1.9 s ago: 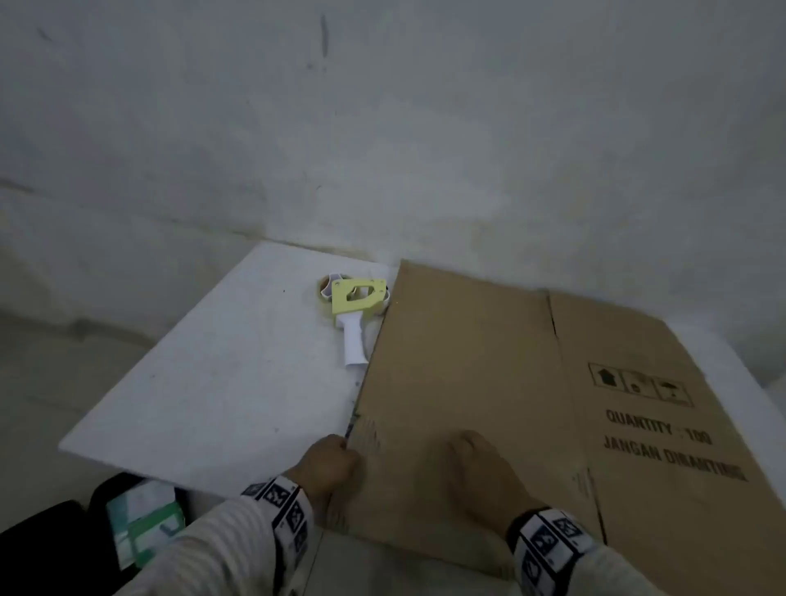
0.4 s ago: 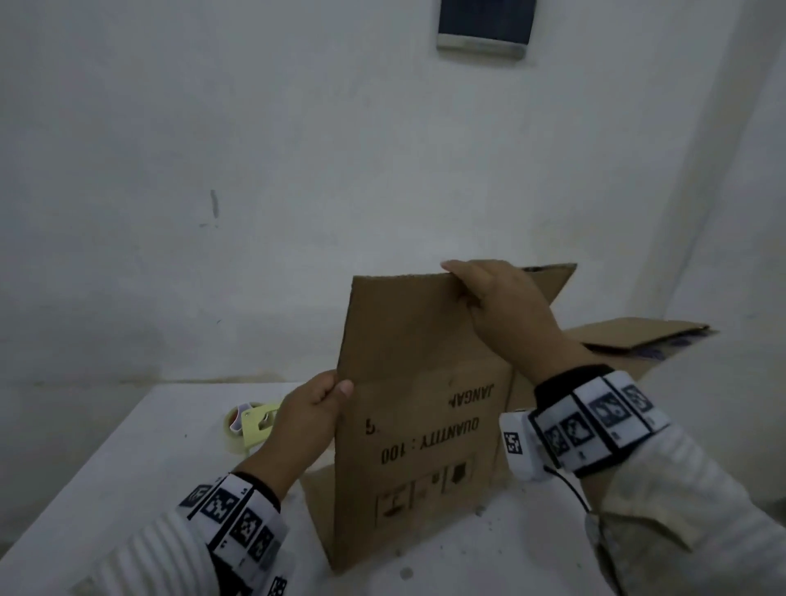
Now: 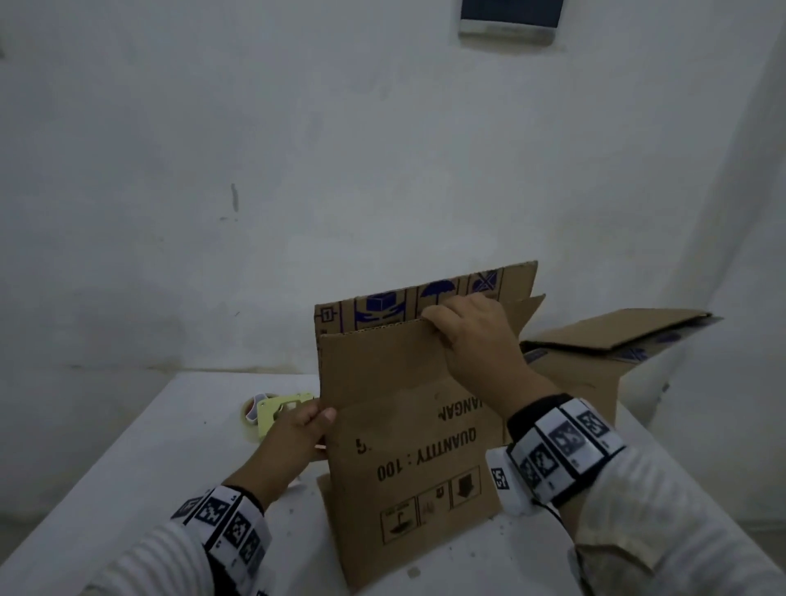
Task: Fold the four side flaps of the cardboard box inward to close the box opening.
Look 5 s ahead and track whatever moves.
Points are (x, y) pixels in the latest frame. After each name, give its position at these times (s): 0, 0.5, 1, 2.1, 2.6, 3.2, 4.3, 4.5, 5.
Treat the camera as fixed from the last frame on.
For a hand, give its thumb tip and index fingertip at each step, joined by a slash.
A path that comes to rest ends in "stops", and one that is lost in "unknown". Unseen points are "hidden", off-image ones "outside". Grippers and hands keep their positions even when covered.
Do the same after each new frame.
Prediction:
brown cardboard box: (479, 424) (481, 437) (462, 414) (479, 428) (510, 414) (517, 407) (516, 393) (533, 396) (543, 414)
left hand: (334, 408)/(351, 406) (331, 372)/(360, 383) (325, 378)/(329, 400) (396, 407)/(391, 391) (530, 383)/(505, 367) (537, 391)/(517, 379) (573, 397)/(569, 405) (564, 415)/(554, 421) (509, 430)/(497, 432)
right hand: (449, 338)/(428, 322) (460, 346)/(442, 341) (460, 469)/(425, 425) (537, 401)/(541, 380) (540, 430)/(534, 389) (594, 342)/(594, 312) (617, 343)/(638, 355) (646, 353)/(666, 364) (681, 388)/(706, 399)

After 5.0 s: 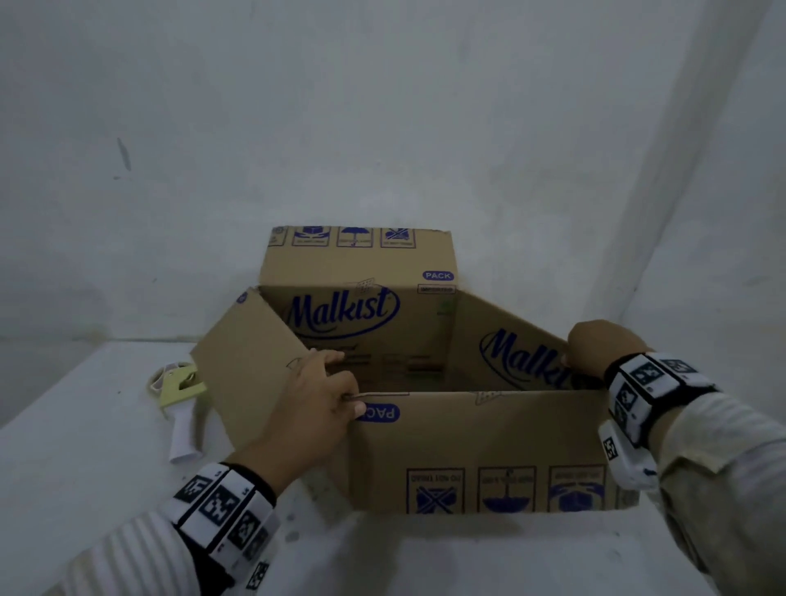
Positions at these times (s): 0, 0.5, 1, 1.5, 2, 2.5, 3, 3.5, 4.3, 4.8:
brown cardboard box: (411, 381) (389, 407) (360, 422) (355, 417) (355, 424) (355, 415) (364, 414) (381, 425) (375, 440) (362, 433)
left hand: (361, 399)/(351, 400) (281, 395)/(275, 403) (220, 408)/(216, 413) (209, 417)/(206, 394) (188, 380)/(213, 399) (178, 381)/(205, 371) (280, 391)/(278, 360) (411, 398)/(387, 360) (365, 428)/(328, 387) (203, 456)/(246, 385)
right hand: (572, 352)/(589, 364) (548, 394)/(567, 408) (519, 405)/(527, 420) (513, 386)/(504, 369) (393, 417)/(403, 419) (367, 408)/(383, 426) (374, 417)/(380, 426) (508, 437)/(522, 470) (441, 454)/(453, 398) (291, 536)/(293, 441)

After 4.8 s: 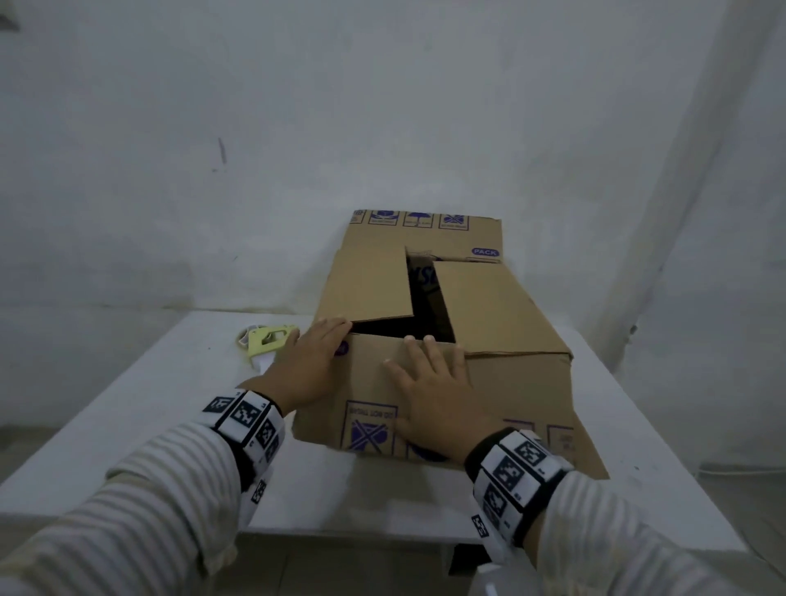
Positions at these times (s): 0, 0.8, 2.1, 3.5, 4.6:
brown cardboard box: (436, 350) (432, 353) (434, 351) (421, 335) (446, 371)
left hand: (322, 362)/(348, 316) (328, 326)/(317, 340) (327, 305)/(332, 295) (362, 220)/(354, 224) (332, 272)/(331, 256)
right hand: (389, 415)/(385, 354) (402, 306)/(389, 293) (428, 310)/(449, 317) (438, 210)/(440, 179) (372, 262)/(376, 254)

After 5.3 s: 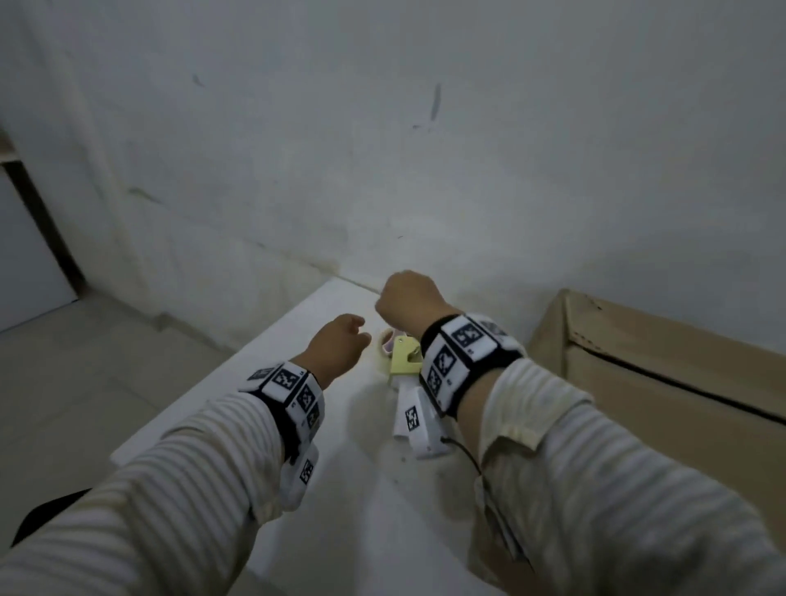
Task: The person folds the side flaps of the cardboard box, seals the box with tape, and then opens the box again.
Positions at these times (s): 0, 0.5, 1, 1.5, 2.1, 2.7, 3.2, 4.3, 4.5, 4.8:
yellow and white tape dispenser: (404, 359) (405, 349) (403, 328) (421, 234) (557, 257) (620, 239) (608, 227) (655, 271) (682, 281) (683, 290)
left hand: (368, 334)/(360, 321) (353, 346)/(351, 341) (356, 341)/(355, 346) (396, 254)/(425, 288) (478, 257)/(510, 280) (529, 306)/(548, 320) (553, 295)/(581, 304) (540, 325)/(561, 322) (546, 325)/(552, 332) (547, 327)/(553, 334)
right hand: (390, 298)/(391, 311) (393, 377)/(413, 367) (399, 343)/(429, 333) (463, 230)/(457, 248) (599, 295)/(613, 302) (656, 288)/(662, 291) (648, 283)/(653, 285) (722, 349)/(711, 336) (769, 355)/(762, 344) (773, 368)/(758, 355)

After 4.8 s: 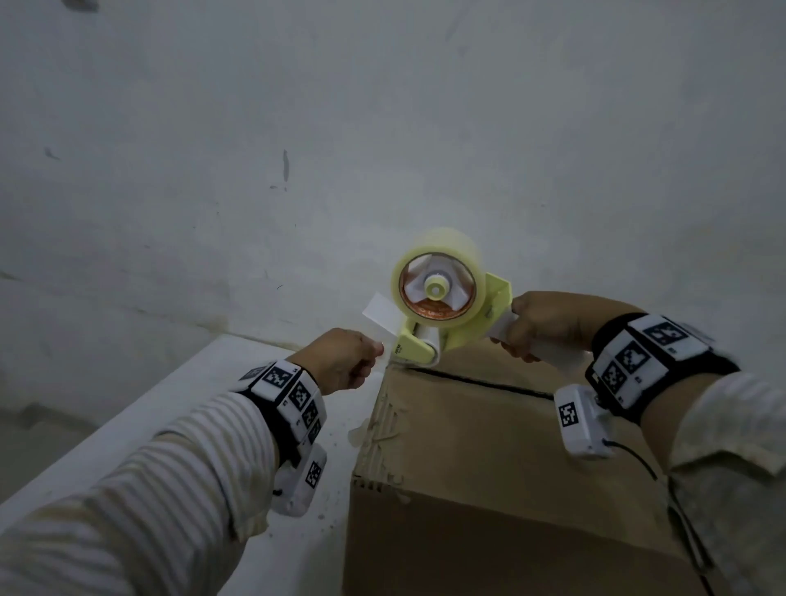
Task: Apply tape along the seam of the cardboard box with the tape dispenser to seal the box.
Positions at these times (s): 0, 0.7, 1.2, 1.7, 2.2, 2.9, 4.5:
brown cardboard box: (510, 485) (510, 485) (510, 485) (510, 485) (496, 479) (506, 500) (548, 509)
yellow and white tape dispenser: (452, 305) (443, 333) (442, 333) (437, 332) (443, 331) (455, 335) (574, 357)
left hand: (377, 351)/(379, 357) (387, 362)/(387, 381) (383, 369)/(387, 368) (386, 383)/(393, 392) (407, 396)/(410, 408) (416, 405)/(399, 395) (523, 419)/(481, 396)
right hand: (519, 356)/(510, 348) (517, 379)/(504, 372) (516, 385)/(509, 377) (517, 378)/(505, 376) (509, 368)/(507, 356) (511, 382)/(504, 357) (631, 414)/(600, 380)

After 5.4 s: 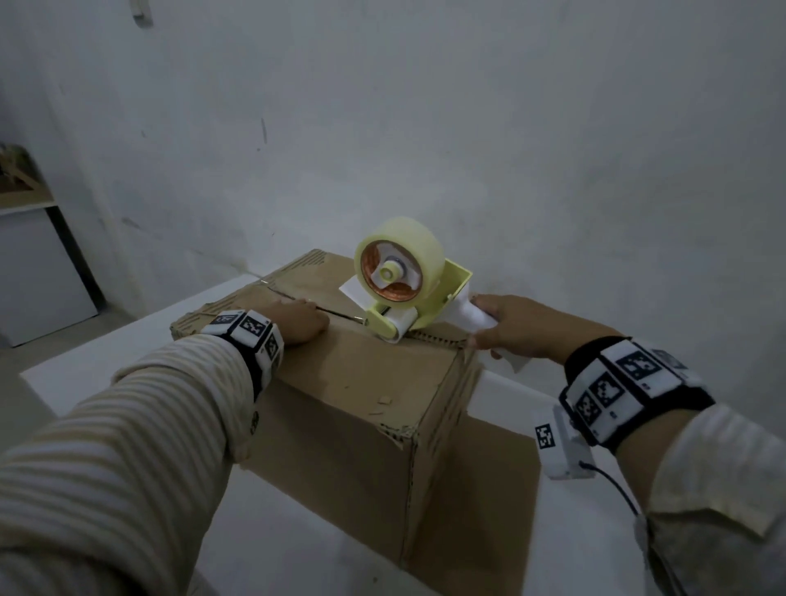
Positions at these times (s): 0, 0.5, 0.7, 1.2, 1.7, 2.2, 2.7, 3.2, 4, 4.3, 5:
brown cardboard box: (356, 399) (360, 409) (362, 410) (359, 412) (371, 410) (375, 410) (373, 414) (373, 425) stops
yellow and white tape dispenser: (414, 286) (426, 288) (425, 289) (433, 296) (499, 319) (516, 339) (517, 347) (515, 349) (541, 381) (540, 339) (498, 213)
left hand: (315, 317)/(307, 318) (471, 386)/(394, 335) (467, 392)/(391, 338) (460, 381)/(388, 348) (446, 358)/(406, 325) (430, 369)/(425, 328) (429, 367)/(429, 332) (426, 366)/(429, 336) (433, 370)/(447, 333) (428, 377)/(453, 351) (432, 241)/(452, 273)
right hand: (466, 342)/(462, 326) (474, 346)/(474, 331) (471, 350)/(471, 331) (482, 363)/(478, 340) (552, 389)/(547, 372) (567, 417)/(556, 392) (545, 433)/(545, 418) (556, 426)/(558, 421) (569, 463)/(578, 470) (553, 419)/(562, 418) (480, 299)/(497, 291)

